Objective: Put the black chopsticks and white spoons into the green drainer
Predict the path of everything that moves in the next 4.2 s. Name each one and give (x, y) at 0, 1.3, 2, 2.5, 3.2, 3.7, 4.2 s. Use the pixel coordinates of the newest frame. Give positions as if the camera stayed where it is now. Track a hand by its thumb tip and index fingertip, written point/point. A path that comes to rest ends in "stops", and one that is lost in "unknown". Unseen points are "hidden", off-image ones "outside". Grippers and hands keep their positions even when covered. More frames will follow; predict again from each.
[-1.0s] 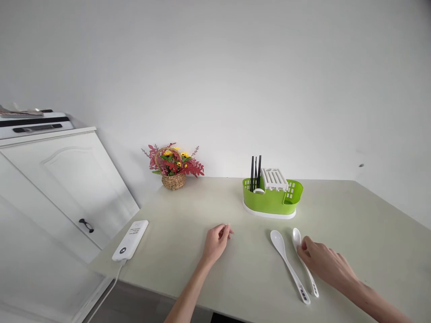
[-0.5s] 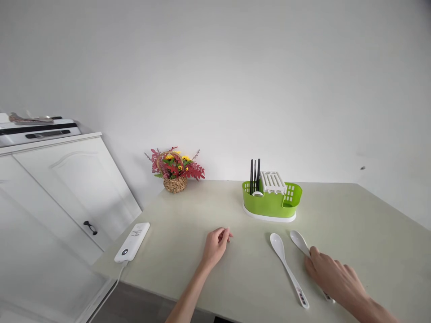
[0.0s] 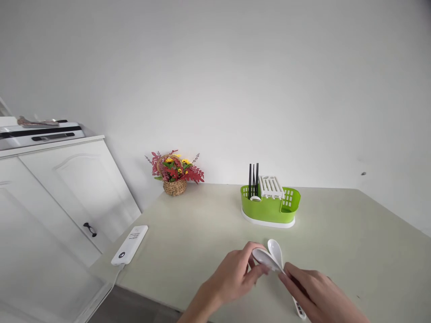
white ceramic spoon: (277, 268) (249, 192) (249, 193) (249, 193) (249, 193) (249, 193) hidden
white ceramic spoon: (281, 262) (281, 262) (281, 262) (296, 271) (241, 179) (243, 187) (245, 191)
left hand: (265, 264)/(268, 256) (238, 193)/(246, 192) (268, 235)/(258, 226) (292, 237)/(284, 242) (233, 169)/(235, 168) (238, 185)/(245, 186) (228, 195)/(234, 186)
right hand: (283, 276)/(297, 296) (330, 263)/(328, 259) (332, 261)/(329, 259) (333, 262)/(330, 262) (332, 262)/(329, 262) (331, 261)/(329, 262) (327, 260)/(325, 259)

